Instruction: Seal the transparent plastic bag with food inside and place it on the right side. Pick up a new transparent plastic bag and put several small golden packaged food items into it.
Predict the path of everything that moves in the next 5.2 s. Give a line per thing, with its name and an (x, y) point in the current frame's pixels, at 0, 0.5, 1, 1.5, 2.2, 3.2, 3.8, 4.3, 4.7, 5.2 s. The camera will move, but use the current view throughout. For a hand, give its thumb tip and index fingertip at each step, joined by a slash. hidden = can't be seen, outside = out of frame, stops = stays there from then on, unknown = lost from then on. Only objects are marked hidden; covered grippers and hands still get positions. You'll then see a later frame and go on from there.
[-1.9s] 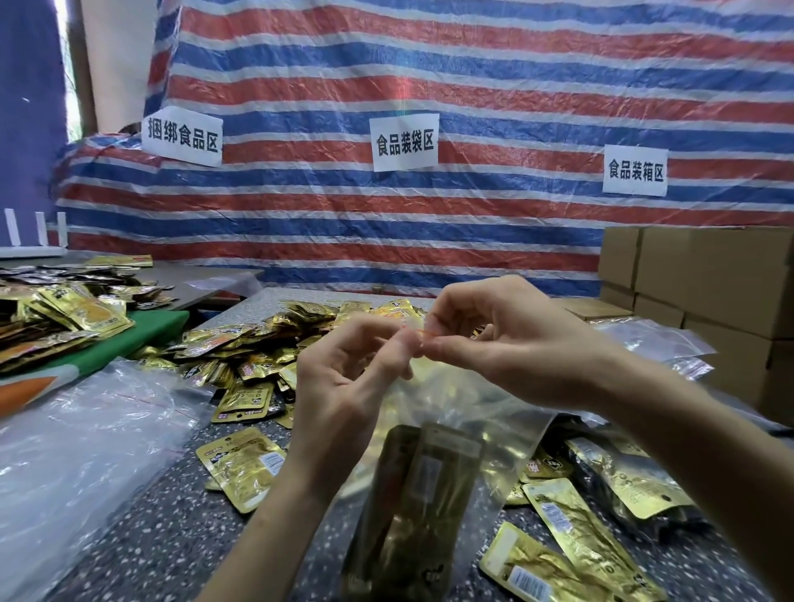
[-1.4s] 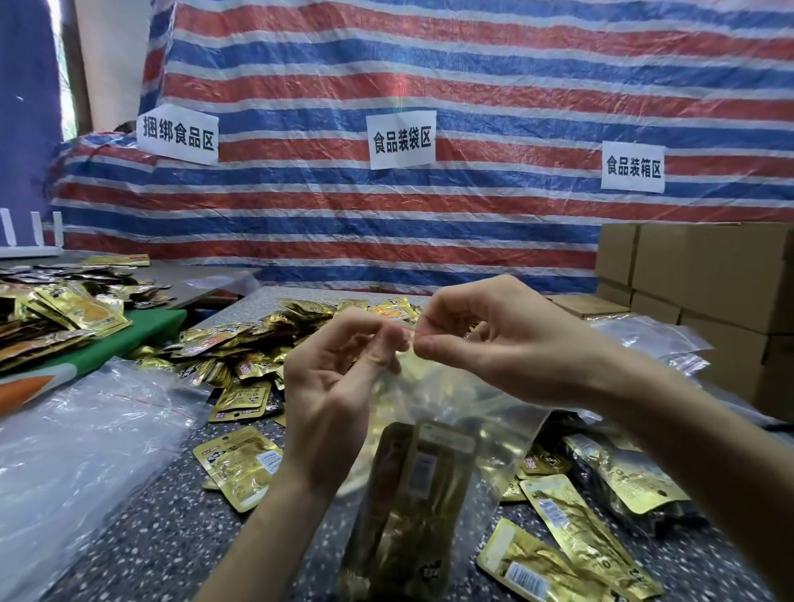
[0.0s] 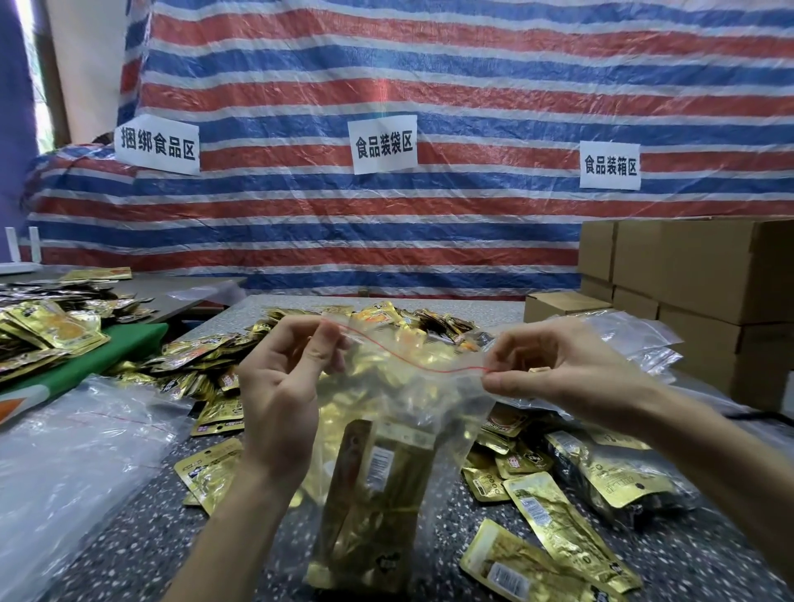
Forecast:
clear zip bag of gold packets: (385, 459) (389, 446) (388, 446) (382, 459) (375, 464) (378, 464) (375, 470) (457, 309) (486, 340) (486, 340)
left hand: (331, 324)/(348, 333) (307, 320)/(324, 331) (331, 328)/(342, 342) (369, 349)/(358, 345) (334, 331)/(338, 340) (341, 333)/(339, 342) (362, 346)/(363, 355) (432, 401)/(414, 346) (438, 412)/(429, 369) (413, 415)/(416, 409)
right hand: (481, 386)/(486, 386) (470, 363)/(468, 365) (476, 360)/(475, 372) (380, 363)/(381, 318) (347, 349)/(359, 354) (464, 386)/(473, 387) (417, 456)/(426, 459) (492, 306)/(487, 305) (563, 331)/(564, 325) (437, 429)/(445, 435)

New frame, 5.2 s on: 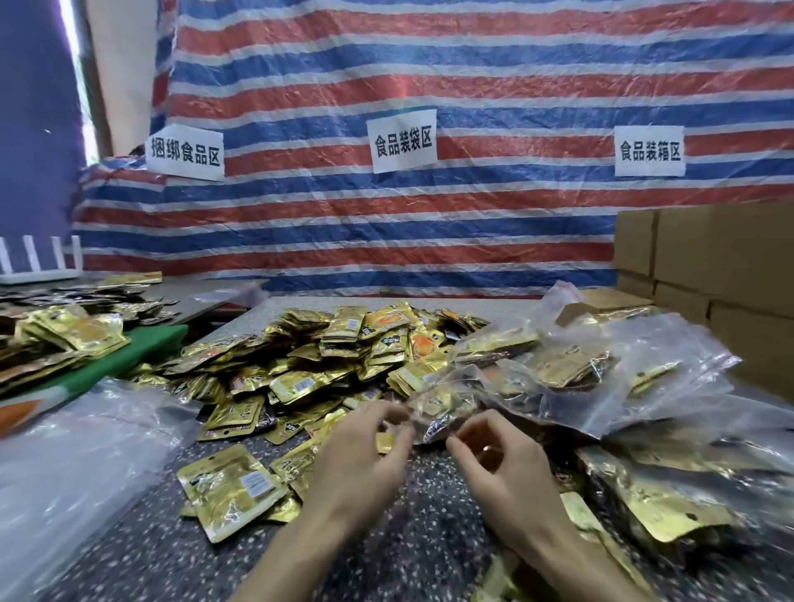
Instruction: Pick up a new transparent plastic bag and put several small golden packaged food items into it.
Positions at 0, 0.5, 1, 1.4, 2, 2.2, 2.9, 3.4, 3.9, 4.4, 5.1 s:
clear zip bag: hidden hidden hidden (83, 496) (56, 510) (66, 496) (406, 458) (398, 517) (394, 502) (396, 494) (408, 467)
left hand: (419, 426)/(422, 419) (343, 363)/(330, 338) (177, 421)/(144, 403) (120, 410)/(116, 405) (85, 493)/(70, 473) (91, 419)/(84, 423) (435, 482)/(452, 475) (450, 475)/(440, 497) (367, 428)/(355, 467) (351, 350)/(341, 358) (338, 322)/(346, 315)
right hand: (445, 442)/(454, 450) (437, 471)/(450, 480) (440, 477)/(449, 486) (445, 471)/(451, 469) (448, 471)/(453, 471) (451, 466)/(459, 476) (443, 474)/(440, 498) (414, 513)/(444, 527) (481, 457)/(492, 482) (471, 435)/(494, 475) (461, 457)/(493, 489)

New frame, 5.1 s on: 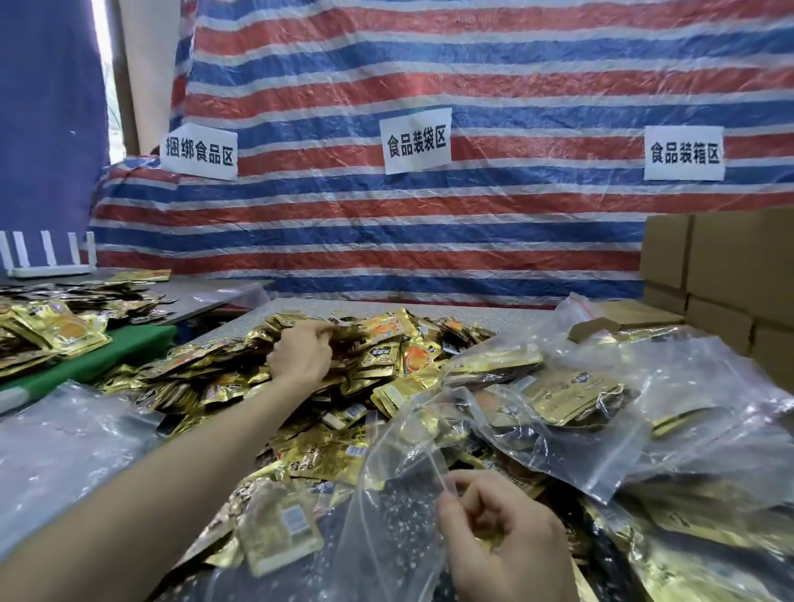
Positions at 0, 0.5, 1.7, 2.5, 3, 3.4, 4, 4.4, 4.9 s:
clear zip bag: (366, 515) (335, 571) (377, 591) (385, 518) (391, 521) (396, 507) (388, 521) (380, 549) (367, 580)
bundle of gold snack packets: (333, 330) (334, 354) (360, 501) outside outside (365, 596) outside outside outside
bundle of gold snack packets: (271, 400) (271, 400) (271, 400) (271, 400) (271, 400) (284, 393) (246, 297) (370, 322) (380, 425)
left hand: (321, 329)/(331, 321) (302, 294)/(309, 298) (369, 496)/(364, 468) (326, 353)/(344, 333) (284, 430)/(272, 411) (273, 408)/(275, 391) (221, 271)/(216, 266) (348, 272)/(331, 267) (407, 357)/(379, 347)
right hand: (435, 503)/(467, 555) (435, 491)/(466, 543) (451, 463)/(426, 505) (513, 429)/(475, 455) (523, 426)/(482, 445) (513, 423)/(479, 450) (513, 440)/(476, 456) (504, 445)/(474, 450) (473, 459)/(444, 475)

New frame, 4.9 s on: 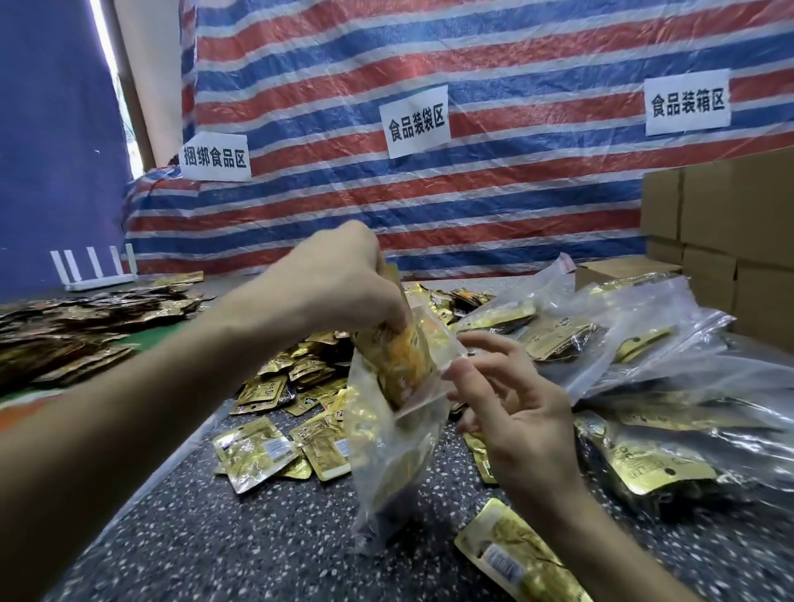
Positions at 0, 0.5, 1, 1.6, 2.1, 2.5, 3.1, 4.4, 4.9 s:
clear zip bag: (397, 434) (420, 443) (413, 433) (382, 423) (370, 425) (339, 407) (380, 426) (290, 437) (280, 449)
bundle of gold snack packets: (395, 478) (399, 486) (402, 480) (393, 470) (382, 472) (356, 458) (380, 476) (331, 483) (327, 488)
bundle of gold snack packets: (397, 348) (424, 409) (416, 451) (396, 442) (377, 454) (352, 435) (396, 451) (316, 451) (309, 453)
left hand: (413, 307)/(393, 302) (419, 366)/(416, 370) (426, 391)/(417, 382) (347, 381)/(356, 388) (333, 382)/(324, 391) (300, 358)/(281, 336) (334, 409)/(334, 422) (298, 322)/(306, 322) (299, 329)/(314, 337)
right hand: (456, 360)/(441, 376) (475, 373)/(469, 397) (450, 391)/(478, 320) (448, 408)/(432, 364) (444, 395)/(469, 387) (474, 359)/(455, 336) (485, 364)/(477, 353) (290, 329)/(302, 331) (301, 328)/(312, 337)

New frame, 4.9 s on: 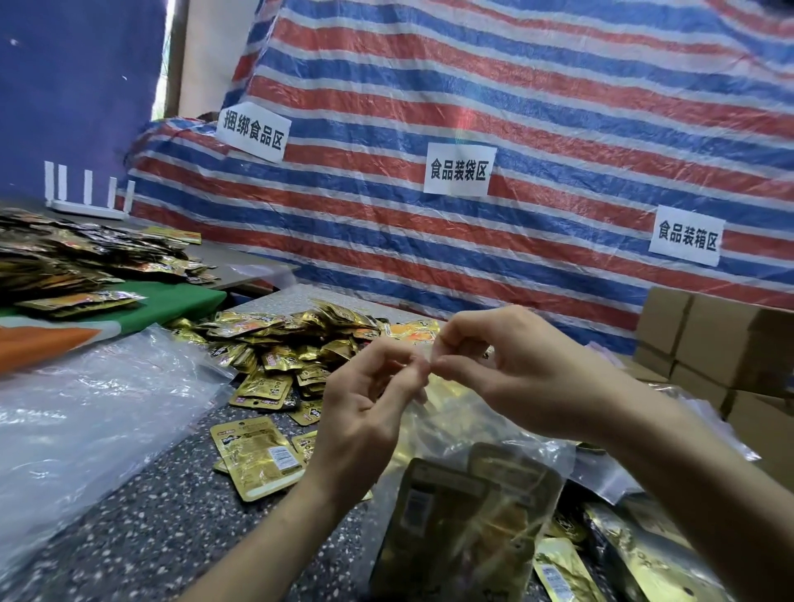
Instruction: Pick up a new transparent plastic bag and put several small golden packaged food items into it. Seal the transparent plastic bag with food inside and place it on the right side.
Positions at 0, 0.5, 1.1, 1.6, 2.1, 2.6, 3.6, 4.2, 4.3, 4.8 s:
clear zip bag: (469, 496) (472, 488) (525, 486) (572, 474) (561, 468) (626, 409) (615, 459) stops
bundle of gold snack packets: (428, 531) (421, 529) (426, 529) (431, 525) (425, 516) (560, 419) hidden hidden hidden hidden
bundle of gold snack packets: (509, 511) (507, 521) (511, 525) (512, 521) (509, 509) (632, 383) hidden hidden hidden hidden
left hand: (424, 361)/(433, 372) (410, 353)/(420, 370) (403, 350)/(416, 364) (403, 352)/(413, 365) (412, 356)/(420, 373) (447, 397)/(454, 383) (492, 439)/(490, 430) (345, 422)/(343, 419) (283, 419)/(281, 412) (129, 434)/(137, 430)
right hand: (423, 359)/(426, 370) (503, 384)/(497, 393) (588, 414)/(571, 418) (592, 414)/(587, 418) (469, 535)/(465, 451) (583, 380)/(577, 392) (502, 416)/(491, 445) (458, 496)/(462, 470) (459, 493)/(465, 464) (457, 500)/(454, 496)

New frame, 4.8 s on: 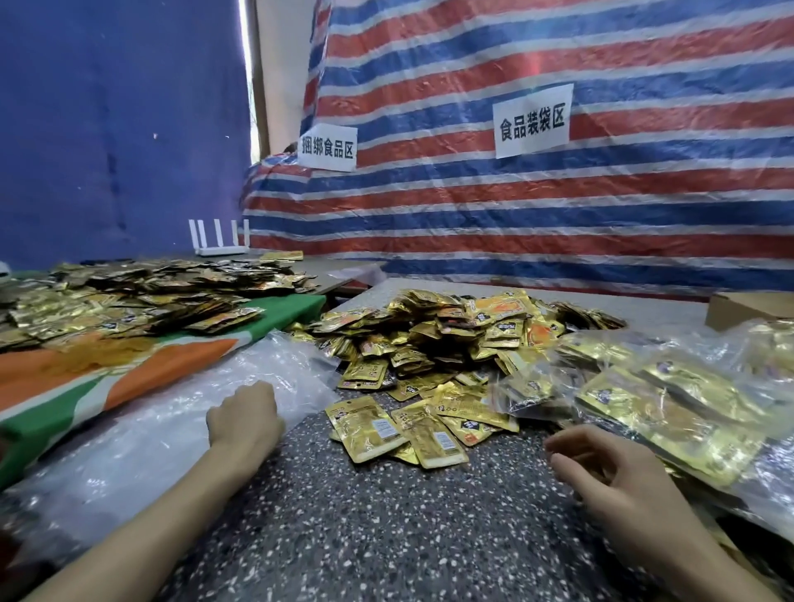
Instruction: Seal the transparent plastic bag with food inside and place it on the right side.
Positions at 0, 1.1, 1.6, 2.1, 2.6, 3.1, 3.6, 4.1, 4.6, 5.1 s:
clear zip bag: (205, 428) (552, 442) (518, 476) (508, 489) (521, 508) (525, 429) (496, 447) (525, 437) (549, 416) (522, 452)
bundle of gold snack packets: hidden hidden hidden hidden hidden hidden (457, 315) (457, 315) (465, 314) (497, 302)
left hand: (261, 416)/(266, 412) (563, 493)/(598, 477) (533, 409)/(538, 435) (564, 464)/(554, 468) (577, 476)/(555, 480) (476, 384)/(471, 388) (474, 391)/(469, 396) (448, 341)/(442, 327) (452, 314)/(460, 300) (462, 275)/(461, 287)
right hand: (548, 463)/(543, 458) (580, 426)/(566, 413) (557, 455)/(565, 434) (549, 438)/(558, 469) (549, 445)/(560, 472) (612, 413)/(634, 442) (594, 450)/(577, 450) (587, 458)/(578, 455) (554, 447)/(566, 450) (574, 462)/(568, 461)

